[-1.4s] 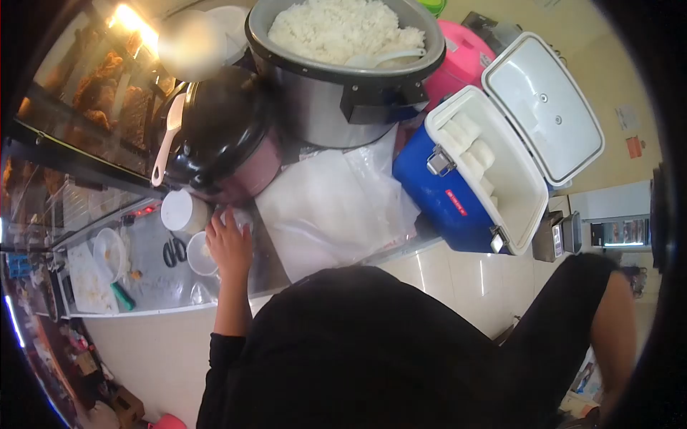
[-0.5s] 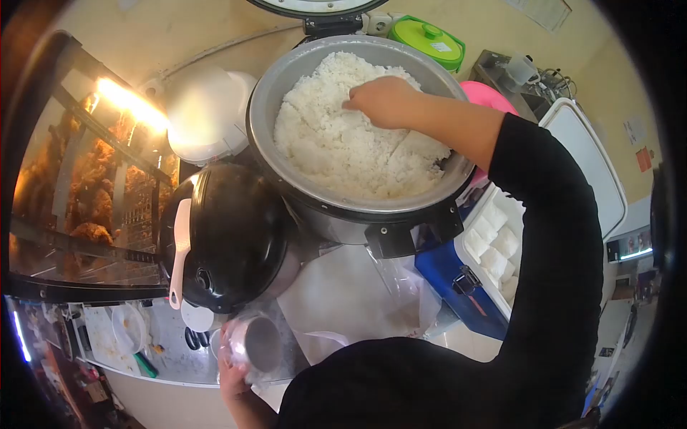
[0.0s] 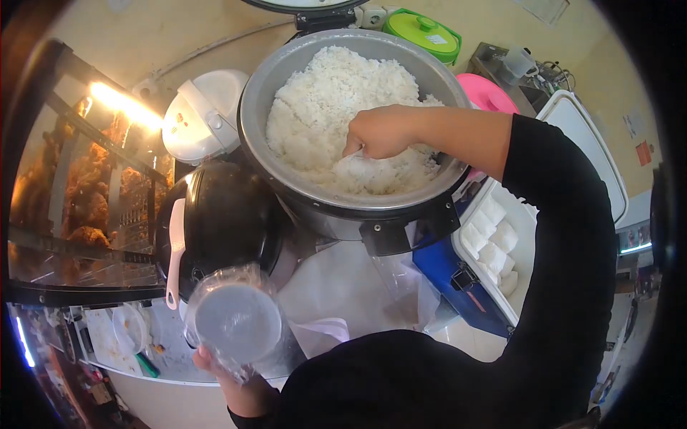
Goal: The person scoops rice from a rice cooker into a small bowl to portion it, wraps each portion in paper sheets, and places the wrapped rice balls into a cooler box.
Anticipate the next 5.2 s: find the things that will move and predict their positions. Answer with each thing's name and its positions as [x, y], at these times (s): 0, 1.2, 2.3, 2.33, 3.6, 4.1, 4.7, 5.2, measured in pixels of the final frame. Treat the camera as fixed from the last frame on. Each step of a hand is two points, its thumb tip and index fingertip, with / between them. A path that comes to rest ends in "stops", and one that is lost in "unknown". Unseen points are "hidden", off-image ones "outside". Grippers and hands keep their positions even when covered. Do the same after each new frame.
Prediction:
white rice paddle: [352, 161] hidden [385, 69] [384, 75] [374, 136] [374, 136] hidden hidden
small plastic-lined bowl: [237, 323] [226, 147] [345, 134] [348, 132] [277, 137] [295, 245] [317, 314] [338, 321]
left hand: [188, 337]/[195, 298] [162, 160]/[213, 119] [295, 111]/[334, 103] [301, 108]/[339, 99] [232, 143]/[246, 107] [212, 274]/[278, 208] [314, 317]/[315, 296] [343, 333]/[343, 311]
right hand: [374, 153]/[350, 158] [359, 118]/[336, 121] [424, 87]/[391, 60] [419, 91]/[387, 64] [419, 95]/[386, 86] [449, 179]/[448, 167] [376, 348]/[370, 336] [374, 352]/[369, 348]

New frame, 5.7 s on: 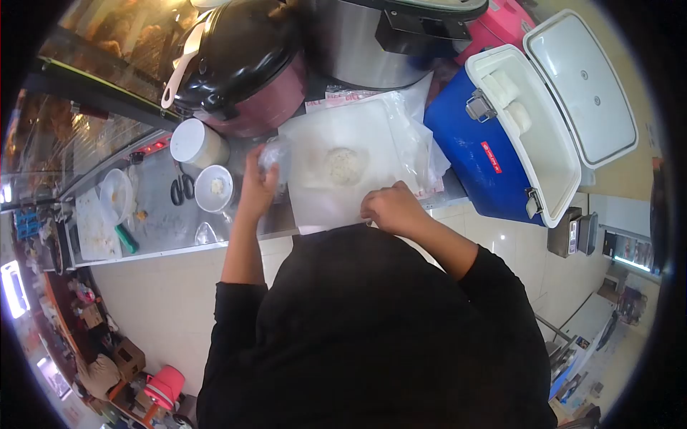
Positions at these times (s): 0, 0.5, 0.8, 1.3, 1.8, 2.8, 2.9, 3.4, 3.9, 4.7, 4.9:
small plastic-lined bowl: [273, 160] [246, 157] stops
white paper rice wrapper: [343, 166] [340, 163] [344, 160] [342, 157] [353, 169] [340, 160] [340, 161] [336, 160] [324, 171] [513, 148] [577, 136]
left hand: [278, 168]/[265, 148] [356, 214]/[370, 199] [354, 195]/[360, 164] [342, 162]/[319, 123] [331, 159]/[325, 142] [321, 157]/[316, 148] [319, 161]/[315, 152] [322, 156]/[321, 153] [308, 153]/[318, 153] [360, 201]/[363, 174] [363, 214]/[374, 190]
right hand: [370, 214]/[372, 215] [365, 153]/[360, 149] [367, 123]/[366, 115] [350, 122]/[353, 111] [382, 161]/[373, 159] [362, 147]/[363, 137] [364, 149]/[364, 140] [358, 167]/[354, 154] [330, 178]/[347, 150] [552, 173]/[539, 127] [590, 146]/[586, 126]

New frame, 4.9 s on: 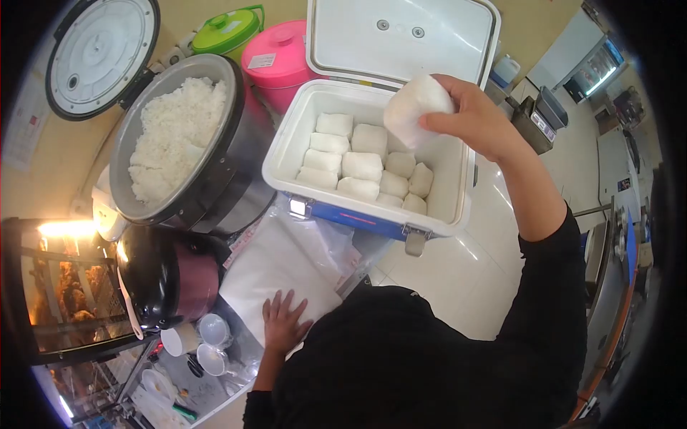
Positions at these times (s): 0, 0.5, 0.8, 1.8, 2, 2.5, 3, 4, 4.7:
white paper rice wrapper: [416, 110] [427, 103] [428, 108] [364, 125] [365, 124] [365, 128] [374, 138] stops
left hand: [310, 322]/[304, 301] [367, 141]/[377, 110] [382, 153]/[382, 129] [361, 168]/[367, 147] [360, 167]/[366, 146] [368, 156]/[368, 143] [366, 147]/[364, 142] outside [407, 198]/[382, 146]
right hand: [420, 125]/[409, 95] [438, 103]/[426, 89] [437, 111]/[431, 88] [380, 139]/[363, 112] [390, 134]/[364, 107] [395, 144]/[373, 129] [405, 183]/[402, 179] [368, 199]/[369, 197] [357, 212]/[356, 211]

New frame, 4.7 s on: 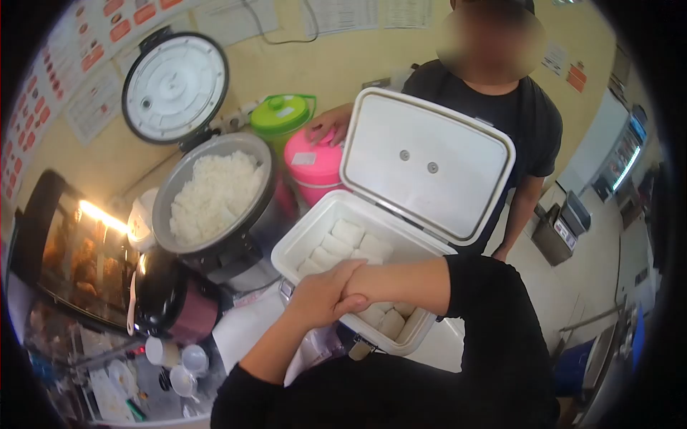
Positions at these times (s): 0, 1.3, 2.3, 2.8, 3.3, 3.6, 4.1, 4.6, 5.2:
white rice paddle: hidden hidden [231, 220] [203, 175] [211, 196] [216, 208] [225, 230] [223, 202] [173, 190]
small plastic-lined bowl: [194, 359] [194, 359] [194, 359] [197, 357] [199, 369] [190, 347] [171, 340] [140, 232] [173, 201]
left hand: [369, 304]/[362, 259] [119, 391]/[110, 382] [186, 357]/[179, 356] [190, 361]/[183, 357] [190, 359]/[201, 349] [170, 343]/[198, 331] [150, 344]/[169, 321] [124, 238]/[138, 224] [152, 200]/[169, 188]
right hand: [337, 306]/[338, 305] [332, 288]/[333, 285] [223, 217]/[228, 205] [205, 179]/[213, 166] [215, 180]/[203, 184] [216, 191]/[207, 195] [229, 220]/[221, 232] [227, 198]/[224, 203] [187, 178]/[170, 178]

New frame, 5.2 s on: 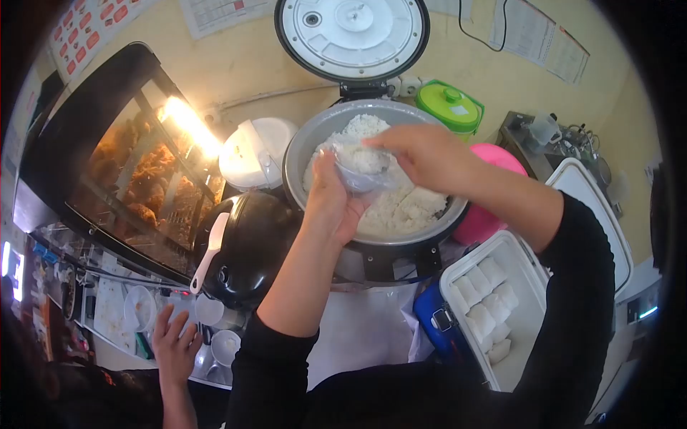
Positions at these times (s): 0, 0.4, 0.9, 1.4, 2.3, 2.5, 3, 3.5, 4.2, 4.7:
white rice paddle: [370, 153] [378, 164] [387, 174] [393, 183] [390, 123] [372, 163] [360, 155] [412, 175] hidden hidden
small plastic-lined bowl: [361, 166] [288, 196] [270, 218] [290, 204] [340, 169] [352, 166] [350, 165] [306, 198] [313, 345] [351, 355]
left hand: [326, 149]/[352, 143] [239, 200]/[272, 178] [222, 226]/[254, 199] [248, 200]/[282, 181] [307, 151]/[332, 139] [311, 151]/[341, 136] [322, 146]/[333, 136] [250, 201]/[294, 166] [287, 339]/[310, 327] [356, 363]/[357, 342]
right hand: [401, 150]/[373, 135] [381, 170]/[362, 168] [386, 208]/[378, 210] [417, 192]/[392, 190] [421, 145]/[400, 123] [407, 170]/[381, 156] [401, 178]/[359, 156] [423, 176]/[405, 169] [418, 404]/[407, 407] [377, 392]/[372, 377]

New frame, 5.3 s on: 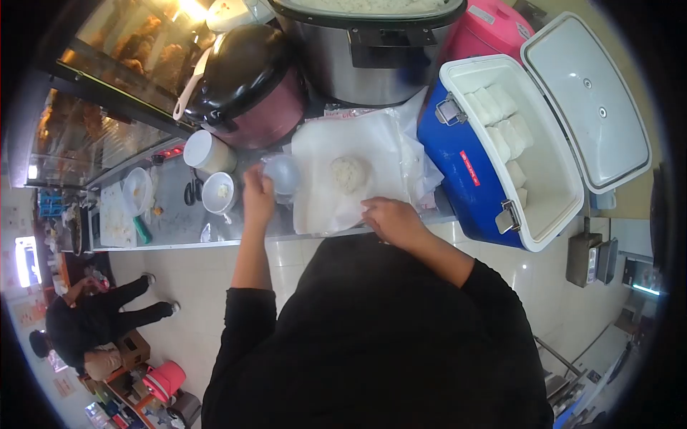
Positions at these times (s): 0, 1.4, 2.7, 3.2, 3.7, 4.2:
small plastic-lined bowl: [280, 175] [251, 167] stops
left hand: [269, 176]/[256, 165] [306, 191]/[305, 184] [319, 155]/[318, 140] [319, 157]/[320, 149] [341, 197]/[336, 169] [324, 221]/[317, 211]
right hand: [369, 220]/[368, 216] [381, 164]/[382, 162] [367, 141]/[356, 125] [356, 154]/[346, 138] [367, 149]/[367, 147] [372, 168]/[372, 161]

